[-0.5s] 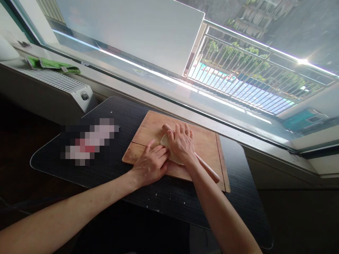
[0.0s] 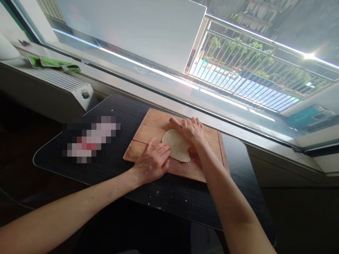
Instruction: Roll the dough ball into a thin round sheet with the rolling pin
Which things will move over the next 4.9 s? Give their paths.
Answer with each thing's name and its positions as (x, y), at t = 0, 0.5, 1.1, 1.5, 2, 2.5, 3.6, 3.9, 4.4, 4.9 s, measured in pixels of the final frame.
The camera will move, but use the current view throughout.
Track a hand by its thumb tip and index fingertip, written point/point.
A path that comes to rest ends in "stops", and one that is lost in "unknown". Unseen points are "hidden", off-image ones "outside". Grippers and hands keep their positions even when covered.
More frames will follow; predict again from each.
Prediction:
flat round dough sheet: (176, 145) (176, 146) (176, 145) (176, 144) (171, 146) (171, 145) (170, 146) (167, 148) (167, 149) (166, 151)
wooden rolling pin: (195, 142) (193, 145) (197, 140) (201, 144) (209, 163) (208, 158) (208, 160) (209, 162) (210, 159) (207, 164)
left hand: (168, 159)/(174, 154) (168, 160)/(174, 154) (169, 161)/(173, 155) (167, 134)/(163, 134) (157, 140)/(155, 143) (163, 147)/(164, 148) (164, 150)/(166, 150) (168, 133)/(166, 131) (160, 134)/(161, 130) (162, 149)/(164, 148)
right hand: (181, 123)/(181, 125) (179, 124)/(179, 122) (187, 118)/(188, 119) (194, 137)/(193, 137) (193, 139)/(189, 138) (176, 128)/(181, 124) (175, 126)/(180, 122) (177, 128)/(181, 122) (174, 131)/(180, 124) (172, 132)/(177, 125)

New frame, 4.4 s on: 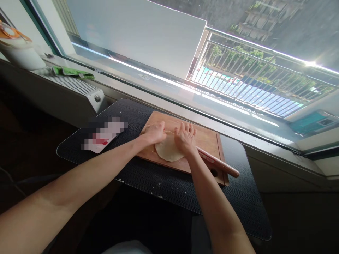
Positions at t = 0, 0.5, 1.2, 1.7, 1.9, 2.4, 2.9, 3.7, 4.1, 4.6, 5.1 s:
wooden rolling pin: (208, 157) (206, 160) (207, 153) (216, 155) (213, 157) (198, 157) (197, 158) (201, 151) (205, 156) stops
left hand: (163, 133)/(163, 130) (164, 146)/(166, 146) (165, 141)/(168, 134) (174, 131)/(172, 133) (162, 134)/(160, 131) (161, 150)/(164, 150) (161, 151)/(165, 150) (171, 126)/(171, 130) (173, 129)/(173, 131) (172, 130)/(171, 130) (168, 130)/(166, 131)
right hand: (175, 130)/(180, 125) (174, 131)/(178, 126) (187, 125)/(185, 127) (206, 149)/(203, 144) (204, 150)/(200, 146) (181, 133)/(181, 134) (175, 128)/(178, 124) (177, 131)/(179, 133) (182, 139)/(183, 139) stops

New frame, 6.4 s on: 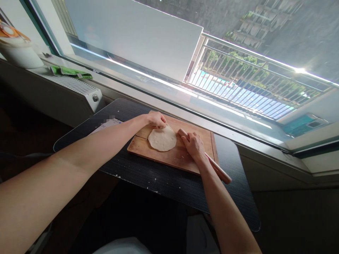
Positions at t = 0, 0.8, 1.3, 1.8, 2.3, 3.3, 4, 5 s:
wooden rolling pin: (203, 155) (204, 156) (204, 156) (204, 156) (200, 153) (196, 153) (198, 146) (211, 156)
left hand: (163, 128)/(164, 128) (155, 126)/(155, 126) (153, 134)/(147, 133) (160, 124)/(162, 123) (163, 148)/(165, 150) (162, 155)/(165, 150) (157, 140)/(158, 134) (166, 126)/(170, 125)
right hand: (183, 137)/(185, 138) (166, 136)/(163, 135) (166, 126)/(162, 125) (174, 133)/(174, 139) (180, 140)/(179, 138) (173, 129)/(177, 125) (184, 118)/(183, 122) (195, 142)/(195, 140)

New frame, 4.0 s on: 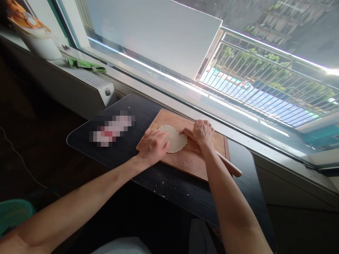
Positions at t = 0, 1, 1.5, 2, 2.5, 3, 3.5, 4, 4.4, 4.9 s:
flat round dough sheet: (172, 139) (178, 140) (177, 139) (177, 138) (176, 139) (178, 138) (176, 139) (177, 138) (181, 142) (184, 139)
wooden rolling pin: (211, 151) (225, 164) (214, 174) (215, 169) (210, 173) (216, 165) (212, 170) (212, 172) (222, 158) (224, 161)
left hand: (168, 141)/(169, 135) (178, 126)/(182, 125) (175, 153)/(178, 154) (175, 156)/(179, 153) (175, 155)/(178, 154) (175, 155)/(178, 154) (175, 155)/(178, 154) (175, 156)/(177, 155) (181, 130)/(183, 128) (190, 129)/(187, 127)
right hand: (197, 119)/(196, 123) (207, 147)/(207, 144) (192, 145)/(190, 145) (193, 136)/(193, 137) (189, 136)/(192, 133) (193, 134)/(195, 133) (189, 137)/(192, 135) (188, 136)/(191, 133) (205, 146)/(205, 145) (211, 151)/(210, 148)

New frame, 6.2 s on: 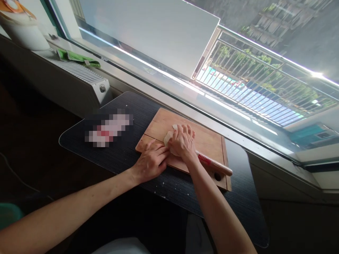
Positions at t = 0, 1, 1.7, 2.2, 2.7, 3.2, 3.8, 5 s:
flat round dough sheet: (173, 138) (176, 142) (175, 142) (179, 142) (183, 143) (177, 148) (174, 148) (174, 148)
wooden rolling pin: (200, 157) (200, 152) (197, 148) (208, 153) (219, 158) (221, 163) stops
left hand: (166, 158)/(173, 153) (167, 158)/(173, 152) (167, 158)/(173, 152) (167, 142)/(171, 136) (181, 132)/(181, 132) (174, 137)/(175, 134) (185, 137)/(180, 135) (172, 134)/(172, 136)

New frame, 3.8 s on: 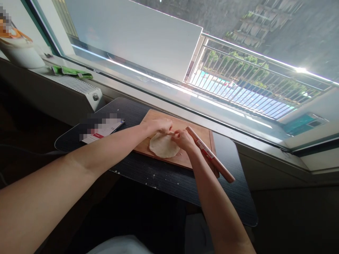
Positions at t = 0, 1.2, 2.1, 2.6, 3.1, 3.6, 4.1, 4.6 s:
left hand: (174, 133)/(169, 132) (161, 131)/(162, 133) (165, 134)/(162, 135) (163, 135)/(165, 134) (162, 139)/(165, 136) (162, 140)/(166, 135) (155, 138)/(161, 134) (166, 134)/(165, 136)
right hand: (173, 136)/(172, 136) (175, 136)/(173, 135) (171, 134)/(167, 134) (171, 138)/(166, 133) (172, 140)/(165, 135) (172, 139)/(166, 134) (168, 141)/(165, 136) (198, 139)/(197, 141)

